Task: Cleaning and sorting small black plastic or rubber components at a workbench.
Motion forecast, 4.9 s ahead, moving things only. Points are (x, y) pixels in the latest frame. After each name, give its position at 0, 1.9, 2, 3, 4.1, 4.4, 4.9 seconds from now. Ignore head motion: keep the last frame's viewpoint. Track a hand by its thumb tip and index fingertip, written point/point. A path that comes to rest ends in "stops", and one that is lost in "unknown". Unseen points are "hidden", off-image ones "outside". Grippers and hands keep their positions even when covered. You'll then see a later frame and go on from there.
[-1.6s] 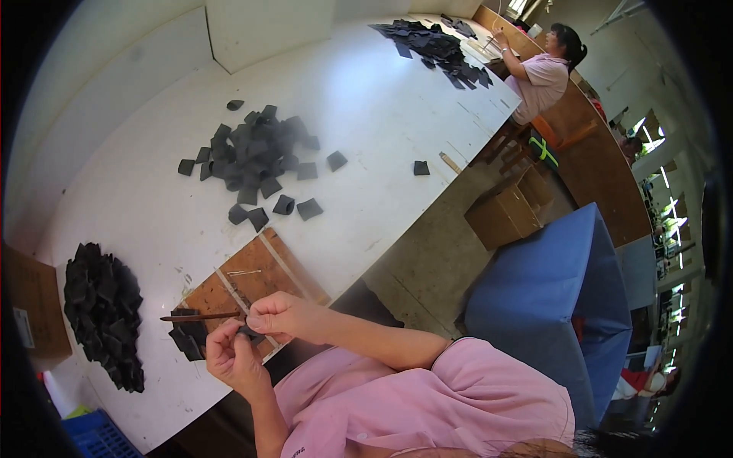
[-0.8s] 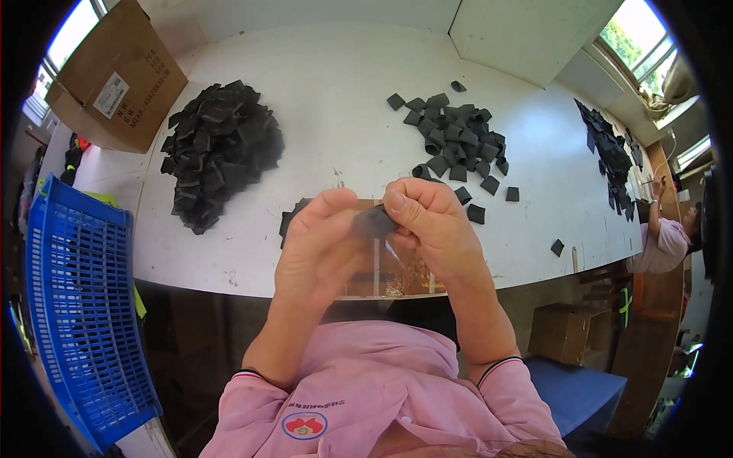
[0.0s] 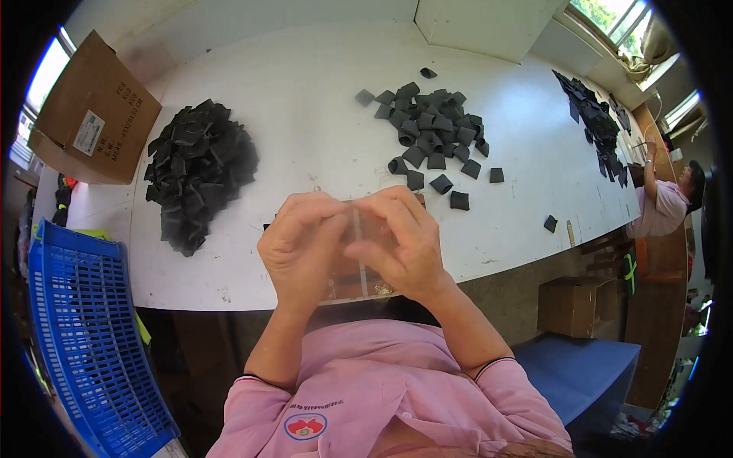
left hand: (334, 220)/(340, 209) (311, 249)/(314, 242) (311, 250)/(314, 242) (264, 203)/(262, 201) (336, 262)/(325, 254) (340, 260)/(333, 248) (318, 252)/(311, 235)
right hand: (353, 233)/(364, 208) (408, 250)/(403, 255) (406, 254)/(400, 260) (369, 253)/(369, 255) (337, 277)/(345, 269) (356, 263)/(364, 257) (355, 256)/(357, 268)

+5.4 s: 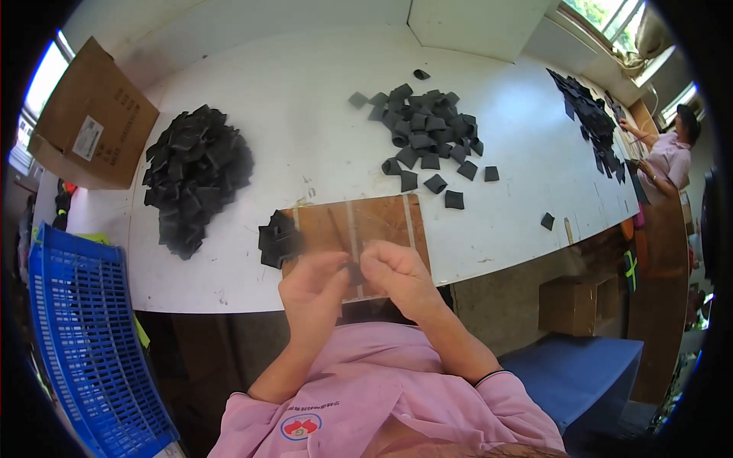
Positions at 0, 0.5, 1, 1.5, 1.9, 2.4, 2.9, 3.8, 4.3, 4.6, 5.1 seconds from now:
small black fabric sleeve: (354, 274) (329, 225) (323, 222) (315, 225) (316, 220) (319, 213) hidden hidden hidden hidden hidden
small black fabric sleeve: hidden hidden hidden hidden hidden hidden (322, 257) (351, 258) (355, 256) (353, 258) (349, 251)
left hand: (340, 269)/(336, 253) (309, 219)/(316, 210) (313, 220)/(317, 209) (293, 225)/(300, 218) (318, 220)/(323, 230) (305, 235)/(317, 232) (311, 275)/(312, 263) (341, 266)/(340, 265) (347, 252)/(343, 246) (343, 258)/(343, 259) (338, 257)/(339, 258)
right hand: (362, 264)/(360, 275) (338, 212)/(344, 231) (330, 236)/(338, 204) (334, 232)/(340, 224) (339, 227)/(349, 226) (338, 209)/(346, 210) (340, 263)/(348, 269) (363, 257)/(374, 238) (363, 253)/(366, 248) (361, 249)/(362, 249) (352, 252)/(355, 245)

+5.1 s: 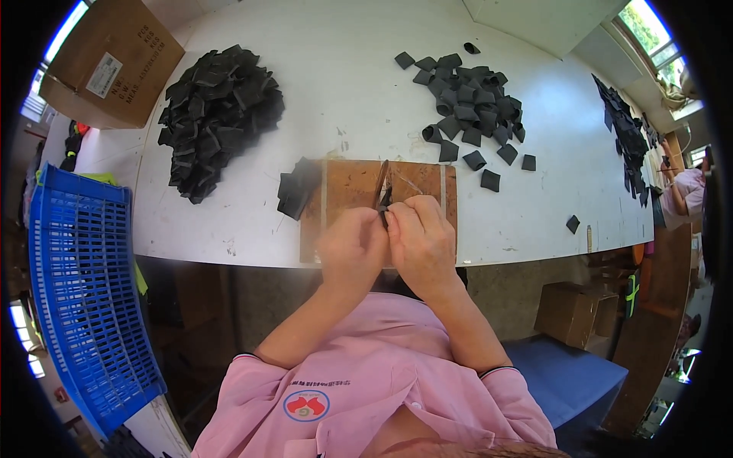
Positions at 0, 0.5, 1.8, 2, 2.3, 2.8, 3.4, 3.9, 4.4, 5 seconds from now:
small black fabric sleeve: (385, 213) (385, 221) (375, 176) (372, 184) (367, 171) (372, 172) (362, 167) hidden hidden hidden
small black fabric sleeve: hidden hidden hidden hidden hidden hidden hidden (291, 187) (370, 217) (367, 211)
left hand: (371, 217)/(372, 219) (371, 218)/(372, 216) (352, 169)/(365, 151) (355, 161)/(344, 127) (355, 169)/(361, 157) (353, 174)/(361, 151) (327, 162)/(329, 145) (302, 210)/(298, 203) (351, 228)/(351, 219) (355, 228)/(354, 226)
right hand: (389, 216)/(394, 208) (396, 215)/(397, 214) (392, 146)/(387, 180) (385, 162)/(382, 181) (365, 196)/(388, 164) (381, 181)/(390, 176) (381, 174)/(387, 171) (372, 225)/(367, 235) (377, 217)/(367, 226) (374, 227)/(381, 221)

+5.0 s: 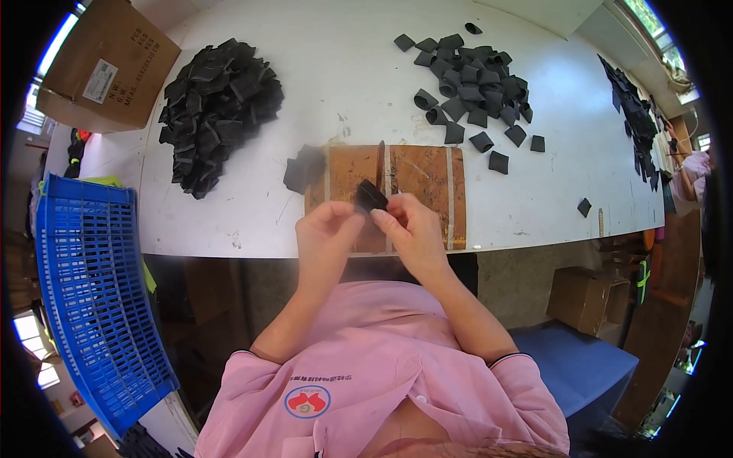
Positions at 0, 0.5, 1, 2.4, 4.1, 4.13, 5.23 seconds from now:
small black fabric sleeve: (370, 198) (376, 208) (386, 196) (370, 158) (355, 236) (351, 237) (333, 231)
left hand: (358, 216)/(357, 215) (356, 208)/(351, 195) (352, 189)/(357, 167) (368, 157)/(373, 145) (324, 243)/(322, 242) (320, 247)/(319, 245) (296, 250)/(298, 253)
right hand: (378, 214)/(385, 208) (385, 206)/(388, 203) (401, 172)/(396, 199) (388, 171)/(390, 162) (341, 177)/(348, 190) (336, 180)/(344, 193) (319, 188)/(324, 187)

